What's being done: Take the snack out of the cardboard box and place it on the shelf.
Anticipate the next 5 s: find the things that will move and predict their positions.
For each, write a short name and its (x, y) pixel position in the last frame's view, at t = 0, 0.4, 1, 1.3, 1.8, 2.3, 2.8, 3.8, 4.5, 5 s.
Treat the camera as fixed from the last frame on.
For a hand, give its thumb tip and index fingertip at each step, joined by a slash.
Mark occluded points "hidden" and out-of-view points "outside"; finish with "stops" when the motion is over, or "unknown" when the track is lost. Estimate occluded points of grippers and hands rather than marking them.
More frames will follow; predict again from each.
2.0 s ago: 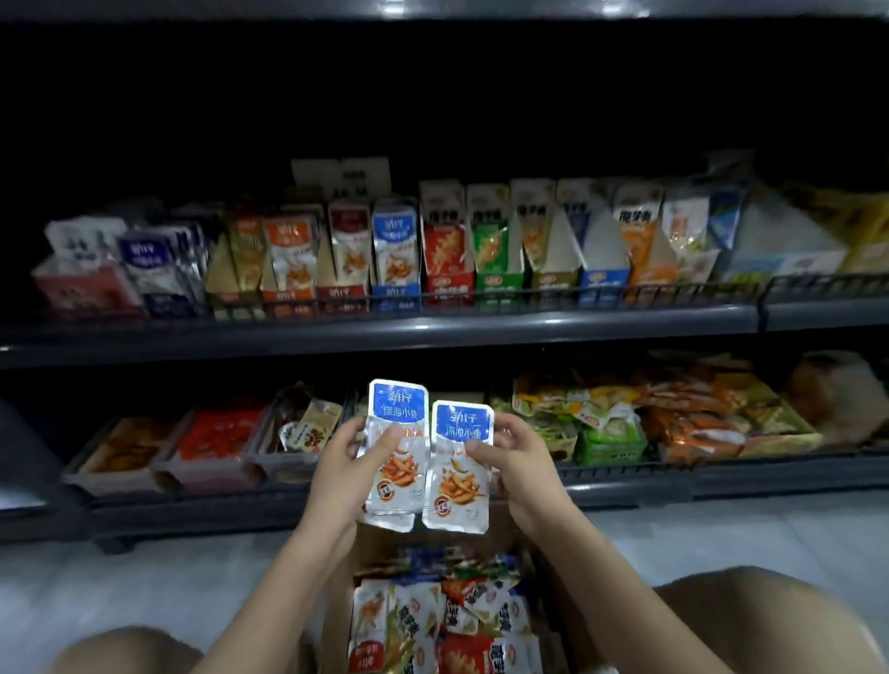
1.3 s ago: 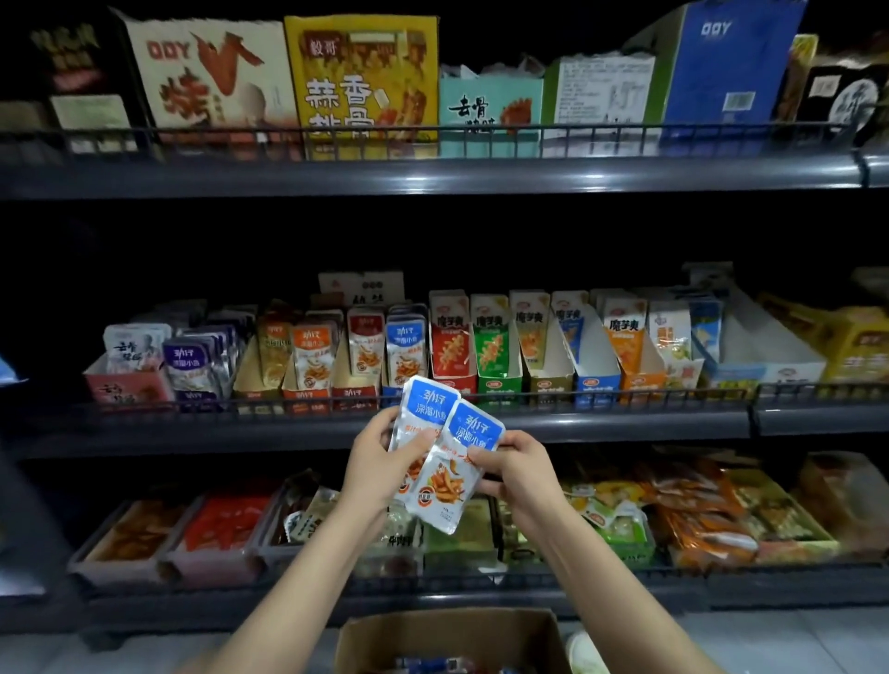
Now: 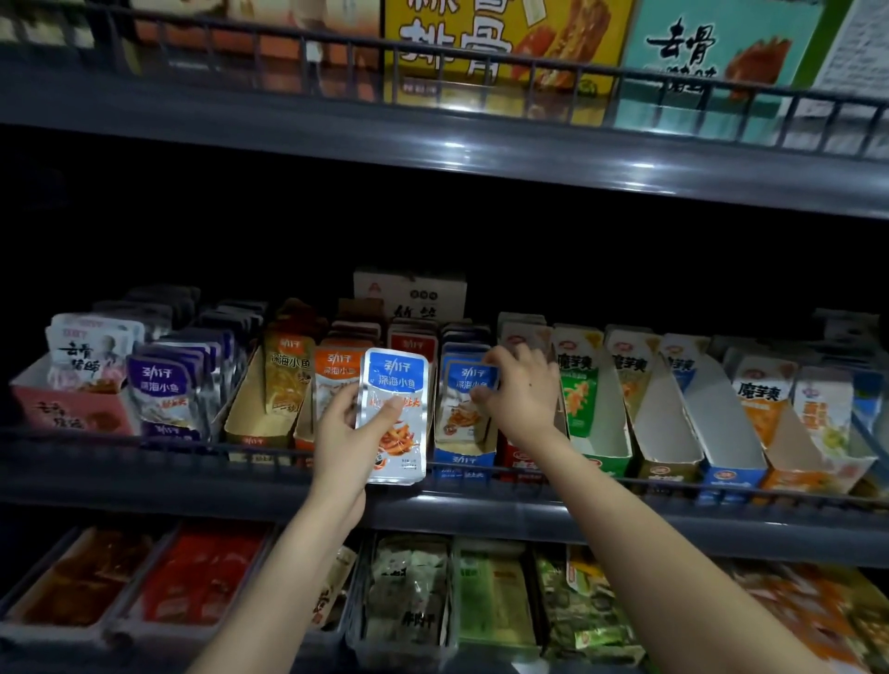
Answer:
blue and white fish snack packets: (393, 416) (403, 415) (466, 467) (505, 390) (466, 411) (467, 418) stops
left hand: (402, 396)/(382, 374) (411, 394)/(390, 374) (476, 459)/(469, 420) (395, 431)/(366, 409) (396, 433)/(360, 420) (395, 436)/(360, 425) (359, 625)/(339, 605) outside outside outside
right hand: (474, 383)/(488, 353) (473, 379)/(495, 352) (492, 438)/(492, 425) (530, 367)/(535, 357) (473, 376)/(477, 346) (475, 389)/(485, 349) (580, 624)/(584, 613) outside outside outside

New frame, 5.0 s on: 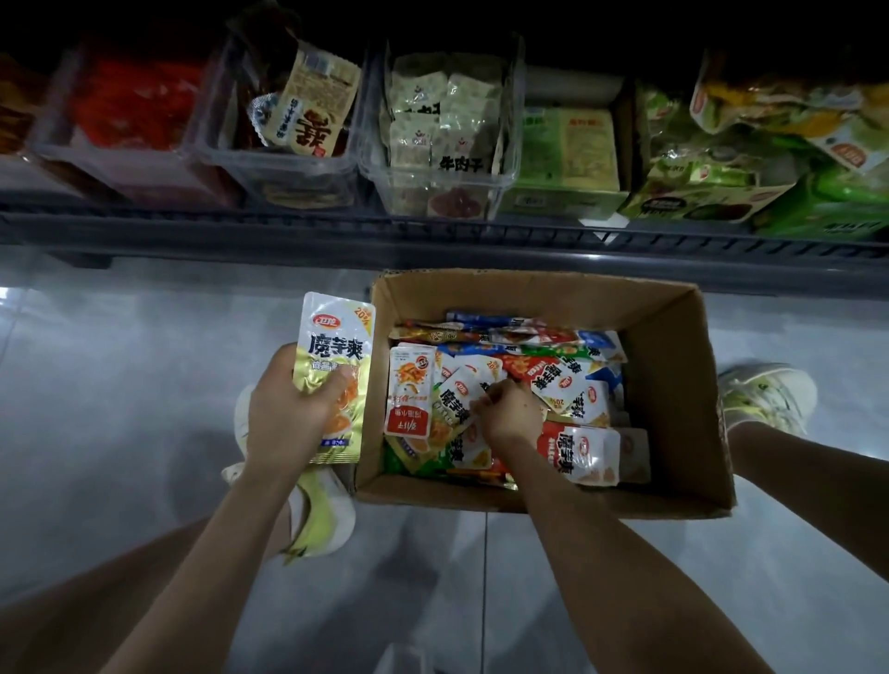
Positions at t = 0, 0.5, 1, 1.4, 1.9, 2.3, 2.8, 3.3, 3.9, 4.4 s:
yellow and white konjac snack packet: (333, 378) (396, 399) (407, 406) hidden hidden hidden hidden hidden hidden hidden
yellow and white konjac snack packet: (447, 414) (518, 445) (436, 431) (400, 394) (406, 407) (446, 334) hidden hidden hidden hidden
red and white konjac snack packet: (550, 381) (550, 381) (550, 381) (543, 380) (590, 398) (750, 358) hidden hidden outside outside
left hand: (348, 363)/(327, 352) (397, 383)/(389, 360) (433, 417)/(418, 388) (395, 379)/(393, 360) (395, 388)/(399, 363) (433, 295)/(422, 211) unknown
right hand: (479, 396)/(490, 393) (562, 408)/(578, 401) (533, 425)/(538, 417) (554, 389)/(561, 398) (619, 415)/(634, 390) outside/(885, 278) unknown

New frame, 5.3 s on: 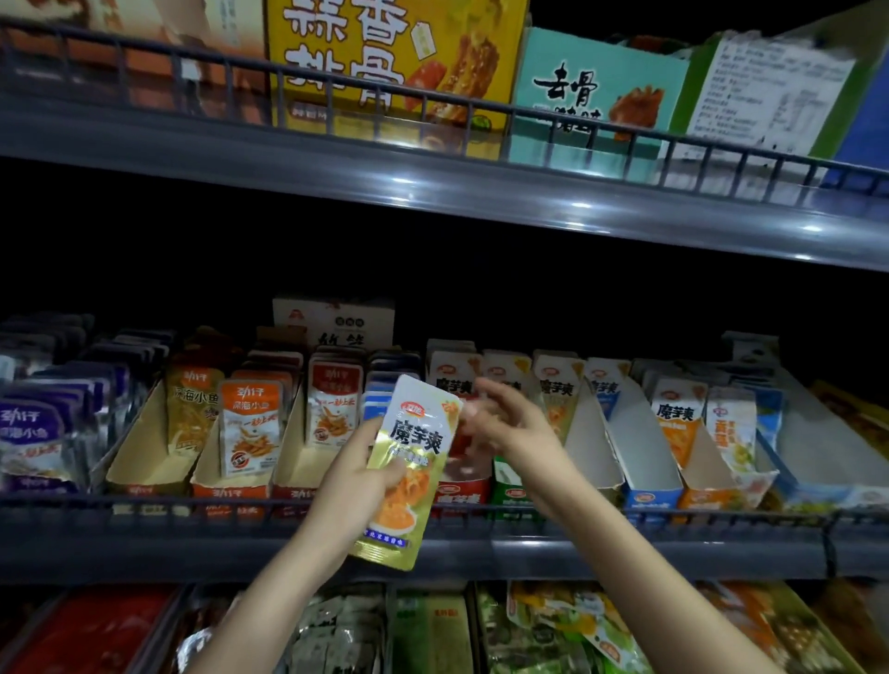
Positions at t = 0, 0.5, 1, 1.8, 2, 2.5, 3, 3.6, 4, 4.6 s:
yellow and white konjac snack packet: (407, 472) (632, 448) (586, 432) (559, 408) stops
left hand: (406, 455)/(405, 414) (499, 468)/(474, 440) (499, 478)/(453, 457) (498, 487)/(467, 486) (498, 486)/(466, 488) (498, 491)/(466, 491) outside outside outside outside
right hand: (463, 415)/(471, 383) (666, 427)/(676, 406) (601, 405)/(604, 386) (572, 387)/(576, 372) (577, 386)/(583, 361) (591, 390)/(616, 386) (580, 662)/(578, 656) outside outside outside

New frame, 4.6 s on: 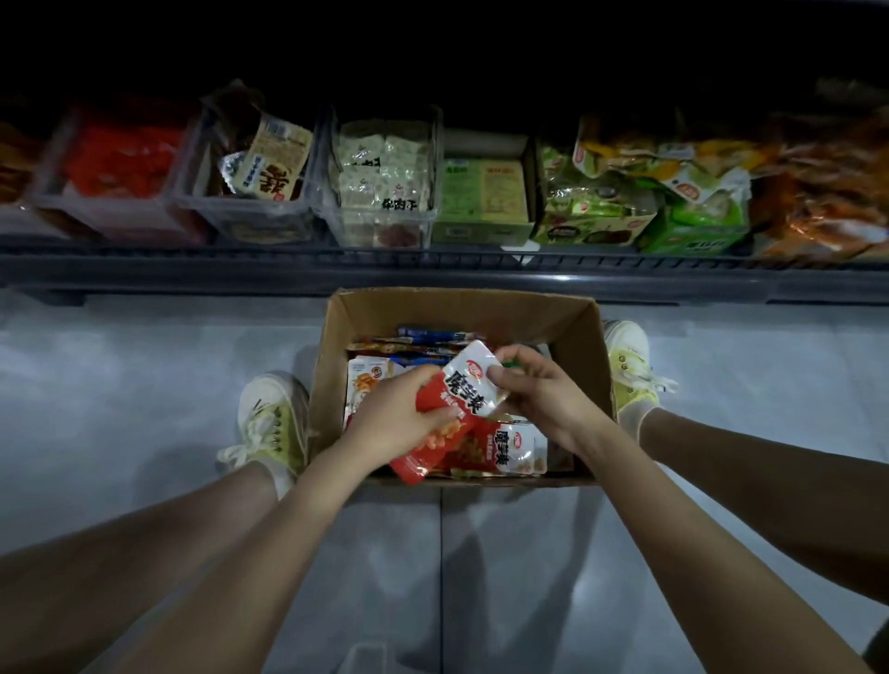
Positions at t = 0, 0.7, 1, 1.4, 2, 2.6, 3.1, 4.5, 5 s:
red and white konjac snack packet: (447, 413) (382, 407) (378, 401) (443, 348) (528, 187) outside outside outside outside
red and white konjac snack packet: (497, 447) (488, 447) (496, 424) (490, 420) (570, 326) outside hidden outside outside
left hand: (462, 406)/(448, 370) (393, 398)/(381, 380) (388, 391)/(376, 370) (468, 359)/(446, 337) (568, 258)/(514, 166) outside outside outside outside
right hand: (491, 369)/(490, 368) (509, 436)/(517, 430) (520, 402)/(527, 404) (531, 350)/(532, 353) (621, 262)/(602, 229) outside unknown

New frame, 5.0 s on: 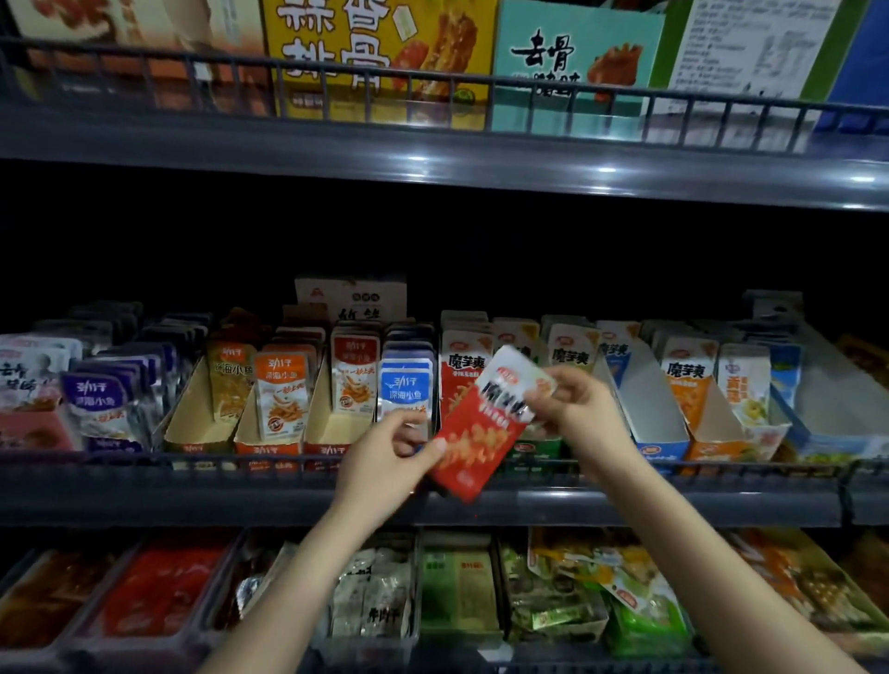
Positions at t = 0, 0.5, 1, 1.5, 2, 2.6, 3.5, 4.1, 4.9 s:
red and white konjac snack packet: (490, 422) (467, 395) (467, 383) (474, 379) stops
left hand: (441, 441)/(428, 420) (394, 433)/(363, 419) (393, 437)/(365, 422) (362, 501)/(340, 472) outside outside outside outside outside
right hand: (527, 396)/(525, 389) (484, 360)/(485, 351) (487, 346)/(502, 335) (536, 410)/(542, 399) outside outside outside outside outside

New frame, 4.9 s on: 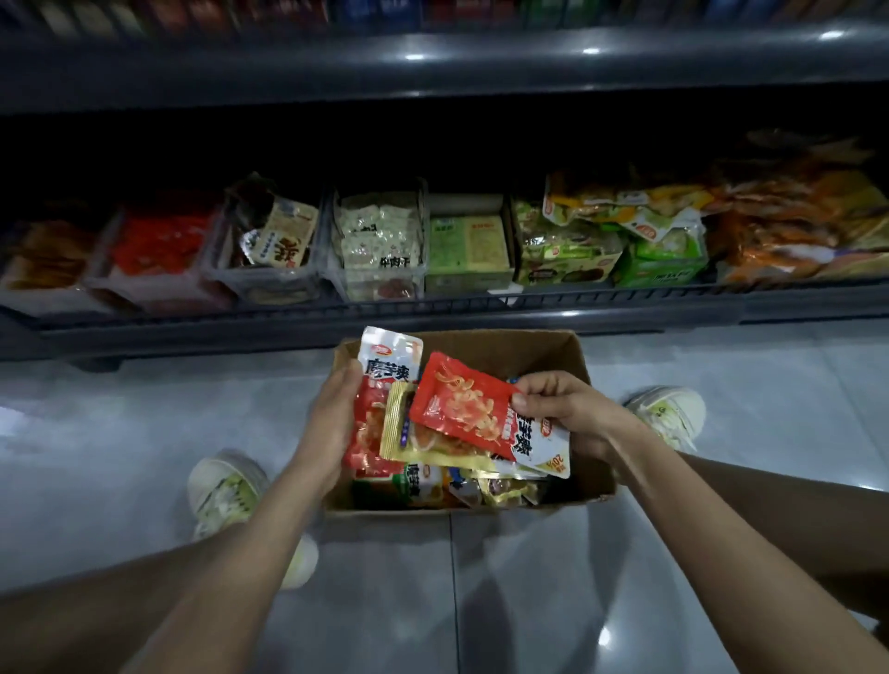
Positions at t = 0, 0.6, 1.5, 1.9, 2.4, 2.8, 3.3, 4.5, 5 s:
red and white konjac snack packet: (382, 402) (372, 287) hidden hidden hidden hidden hidden hidden hidden
red and white konjac snack packet: (486, 416) (427, 342) (413, 38) outside outside outside outside outside outside
yellow and white konjac snack packet: (451, 442) (444, 387) (508, 76) outside outside outside outside outside outside
left hand: (366, 359)/(385, 370) (413, 341)/(391, 303) (450, 28)/(433, 13) outside outside outside outside outside outside
right hand: (499, 413)/(507, 415) (493, 290)/(518, 278) outside/(517, 23) outside outside outside outside outside outside

